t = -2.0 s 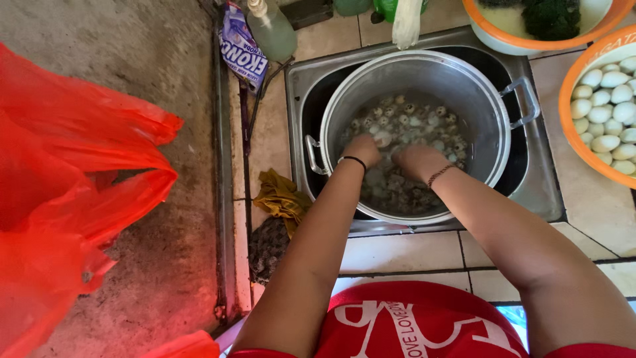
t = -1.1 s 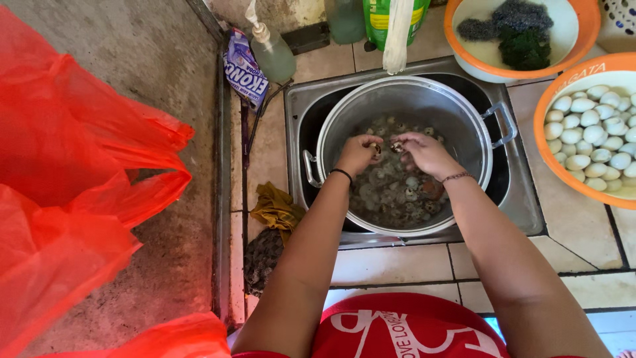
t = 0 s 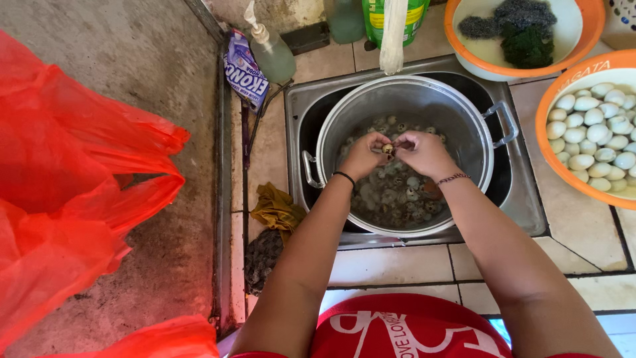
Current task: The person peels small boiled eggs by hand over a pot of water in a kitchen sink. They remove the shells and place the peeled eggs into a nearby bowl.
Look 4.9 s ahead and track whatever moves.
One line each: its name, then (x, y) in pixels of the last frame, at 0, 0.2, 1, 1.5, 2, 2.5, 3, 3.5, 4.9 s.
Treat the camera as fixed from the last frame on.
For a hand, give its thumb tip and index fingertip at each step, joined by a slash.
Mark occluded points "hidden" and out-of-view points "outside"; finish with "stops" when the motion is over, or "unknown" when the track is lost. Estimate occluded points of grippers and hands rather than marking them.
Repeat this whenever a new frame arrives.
left hand: (388, 158)/(388, 144) (388, 159)/(388, 145) (389, 149)/(390, 138) (388, 150)/(387, 141) (383, 146)/(387, 140) (385, 146)/(388, 143) (387, 148)/(389, 144) (389, 148)/(389, 139) (382, 139)/(389, 139)
right hand: (397, 153)/(396, 144) (398, 152)/(396, 145) (399, 146)/(398, 142) (396, 147)/(395, 139) (401, 140)/(395, 138) (394, 141)/(397, 144) (402, 136)/(398, 141) (398, 131)/(398, 134) (391, 136)/(396, 134)

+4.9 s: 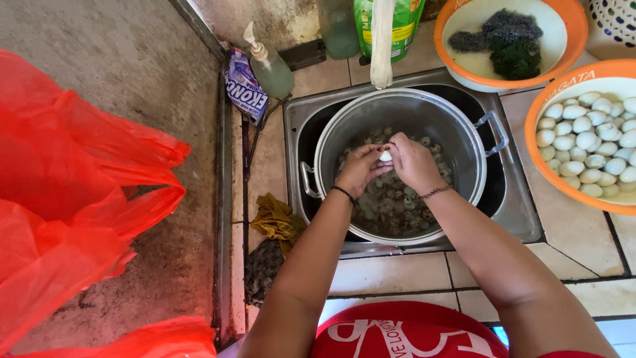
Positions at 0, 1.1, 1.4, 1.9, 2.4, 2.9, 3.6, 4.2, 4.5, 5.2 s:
small speckled quail egg: (386, 155) (388, 164) (388, 167) (570, 105) hidden hidden hidden hidden hidden hidden
small speckled quail egg: hidden hidden hidden hidden (390, 173) (392, 159) (391, 160) hidden hidden hidden
small speckled quail egg: hidden hidden hidden hidden hidden hidden (423, 151) (412, 155) (404, 155) (403, 159)
left hand: (380, 150)/(386, 150) (360, 181)/(354, 178) (388, 162)/(378, 153) (398, 205)/(407, 200) (389, 179)/(392, 174) (392, 164)/(395, 150) (392, 159)/(397, 153) (397, 175)/(399, 158) (403, 163)/(405, 145) (402, 165)/(405, 151)
right hand: (388, 148)/(393, 145) (409, 168)/(410, 162) (388, 175)/(391, 163) (546, 125)/(560, 113) (427, 211)/(422, 210) (415, 201)/(410, 200) (426, 145)/(415, 145) (420, 152)/(412, 145) (412, 155)/(408, 149) (411, 157)/(410, 150)

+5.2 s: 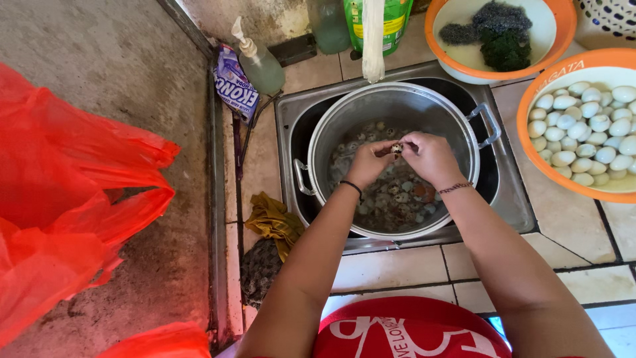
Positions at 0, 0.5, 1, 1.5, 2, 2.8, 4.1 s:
right hand: (404, 146)/(402, 139) (406, 145)/(405, 139) (401, 139)/(405, 141) (406, 135)/(408, 136) (405, 133)/(406, 144) (402, 139)/(410, 143) (402, 139)/(405, 142)

